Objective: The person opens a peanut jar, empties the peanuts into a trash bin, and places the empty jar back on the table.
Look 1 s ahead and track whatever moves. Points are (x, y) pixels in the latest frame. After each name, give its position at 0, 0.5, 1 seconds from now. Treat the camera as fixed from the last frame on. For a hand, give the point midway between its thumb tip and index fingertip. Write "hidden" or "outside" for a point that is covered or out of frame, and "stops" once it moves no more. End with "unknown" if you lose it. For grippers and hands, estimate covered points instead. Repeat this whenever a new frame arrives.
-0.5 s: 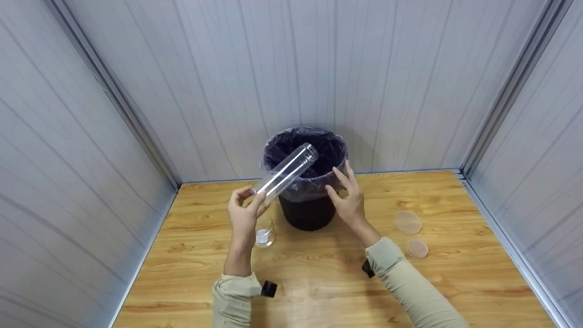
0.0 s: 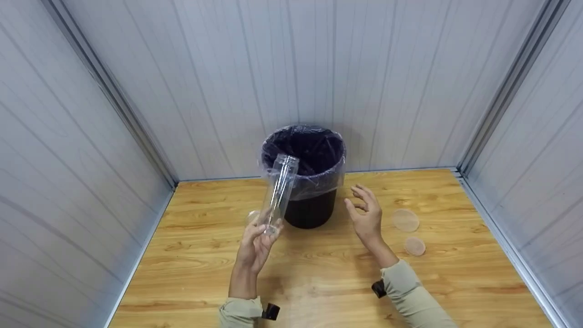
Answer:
tall clear plastic jar: (278, 196) (276, 212) (283, 210)
left hand: (267, 215) (279, 231) (282, 225)
right hand: (346, 192) (370, 205) (368, 218)

